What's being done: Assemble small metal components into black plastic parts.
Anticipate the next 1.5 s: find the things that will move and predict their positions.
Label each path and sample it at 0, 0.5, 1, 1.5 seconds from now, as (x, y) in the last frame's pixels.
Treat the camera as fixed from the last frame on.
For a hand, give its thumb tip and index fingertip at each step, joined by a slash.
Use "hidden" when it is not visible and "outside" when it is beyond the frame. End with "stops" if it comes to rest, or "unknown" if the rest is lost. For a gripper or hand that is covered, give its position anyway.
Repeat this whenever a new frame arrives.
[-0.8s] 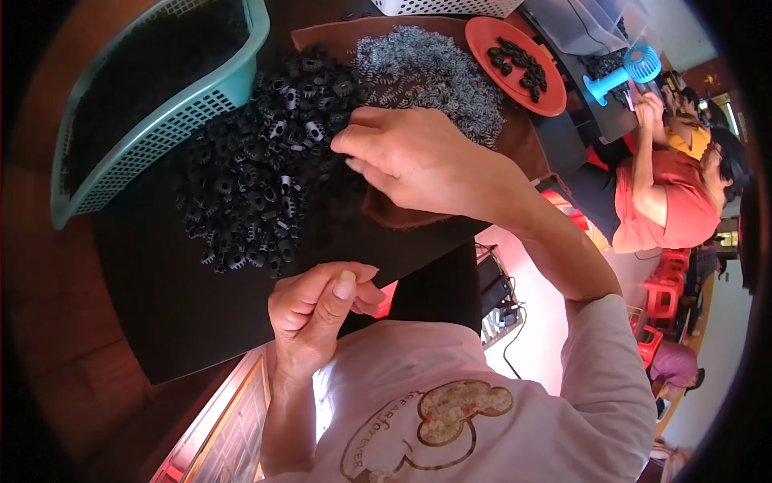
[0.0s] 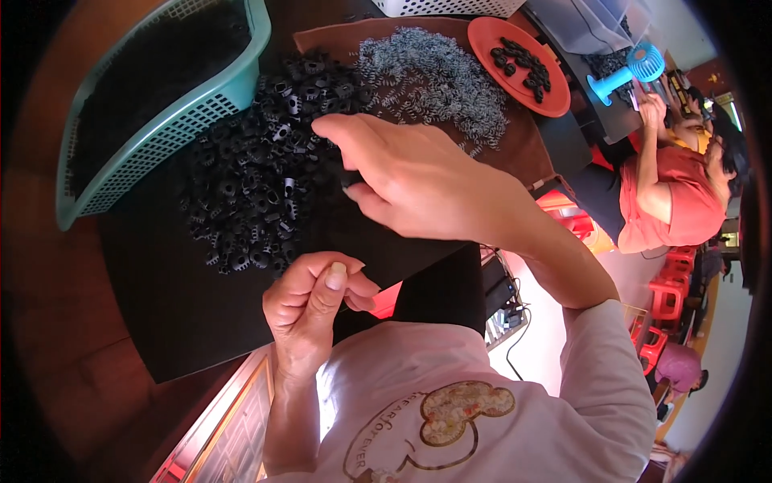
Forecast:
left hand: (339, 269)/(360, 264) (309, 261)/(335, 248) (299, 269)/(325, 257) (308, 274)/(330, 262)
right hand: (361, 187)/(333, 138) (348, 278)/(299, 227) (347, 278)/(351, 255) (470, 142)/(459, 132)

